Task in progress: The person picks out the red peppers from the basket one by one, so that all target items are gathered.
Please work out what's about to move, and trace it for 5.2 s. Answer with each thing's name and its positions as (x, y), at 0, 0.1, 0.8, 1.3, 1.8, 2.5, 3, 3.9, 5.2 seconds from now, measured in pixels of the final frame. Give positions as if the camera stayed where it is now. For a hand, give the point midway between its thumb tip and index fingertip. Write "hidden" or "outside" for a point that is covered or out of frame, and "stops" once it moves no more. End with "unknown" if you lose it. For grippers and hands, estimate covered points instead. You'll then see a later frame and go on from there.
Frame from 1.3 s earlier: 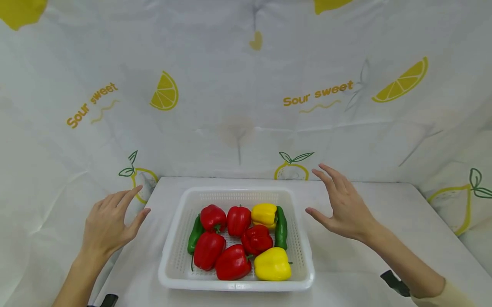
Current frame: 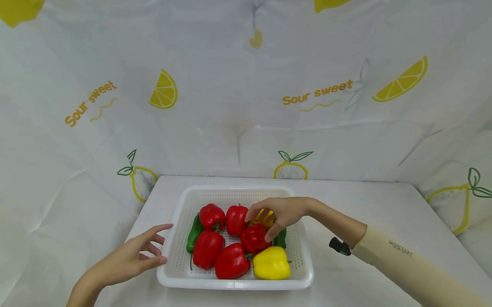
red bell pepper: (256, 239) (256, 239) (256, 239) (256, 239) (257, 239) (258, 240) (257, 240) (258, 239) (292, 193)
right hand: (261, 232) (260, 234) (258, 236) (259, 239) (260, 238) (260, 242) (260, 243) (260, 239) (296, 191)

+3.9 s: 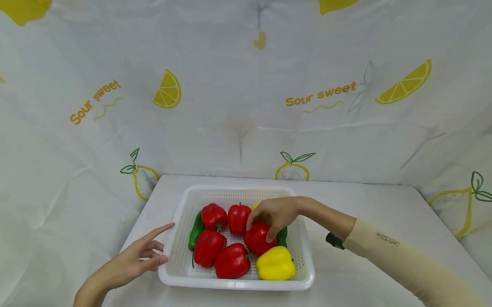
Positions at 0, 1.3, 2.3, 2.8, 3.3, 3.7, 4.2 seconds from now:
red bell pepper: (260, 239) (295, 194) (336, 189) (345, 189) (349, 188) (349, 190) (343, 194)
right hand: (262, 239) (298, 192) (343, 181) (352, 182) (355, 182) (350, 191) (345, 194)

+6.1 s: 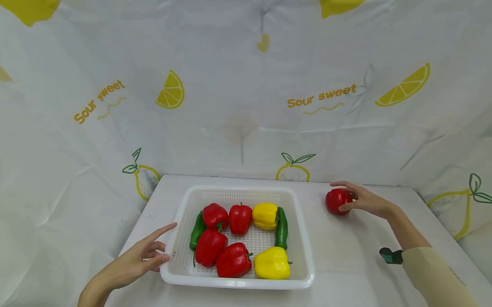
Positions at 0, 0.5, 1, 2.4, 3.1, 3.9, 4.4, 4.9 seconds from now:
right hand: (343, 198) (340, 180) (319, 175) (244, 191) (234, 209) (240, 219) stops

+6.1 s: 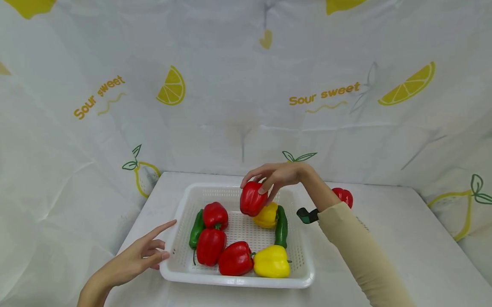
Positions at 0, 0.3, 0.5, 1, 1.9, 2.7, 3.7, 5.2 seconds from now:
red bell pepper: (254, 199) (262, 193) (267, 191) (280, 186) (309, 181) (342, 182) (370, 198) (364, 202)
right hand: (258, 194) (266, 188) (272, 185) (284, 182) (313, 181) (347, 183) (375, 199) (367, 200)

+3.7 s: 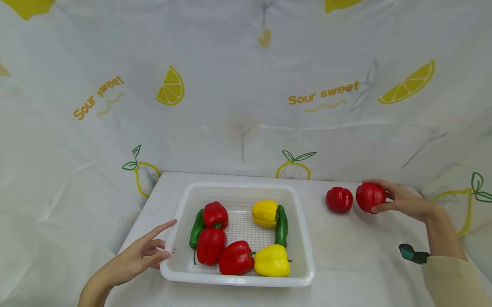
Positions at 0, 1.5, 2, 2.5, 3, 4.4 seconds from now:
right hand: (375, 198) (368, 199) (370, 187) (355, 179) (327, 175) (245, 190)

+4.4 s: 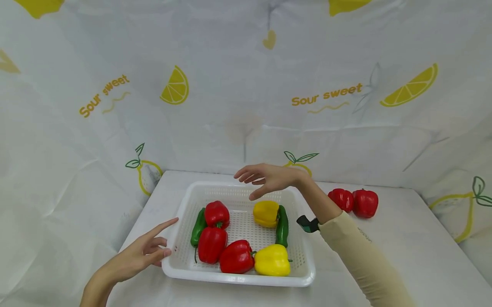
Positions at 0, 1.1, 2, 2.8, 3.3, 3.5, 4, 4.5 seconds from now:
red bell pepper: (217, 214) (217, 213) (218, 217) (224, 208) (230, 196) (236, 191) (255, 188) (278, 186)
right hand: (248, 189) (222, 209) (219, 218) (224, 206) (231, 195) (236, 190) (256, 188) (278, 185)

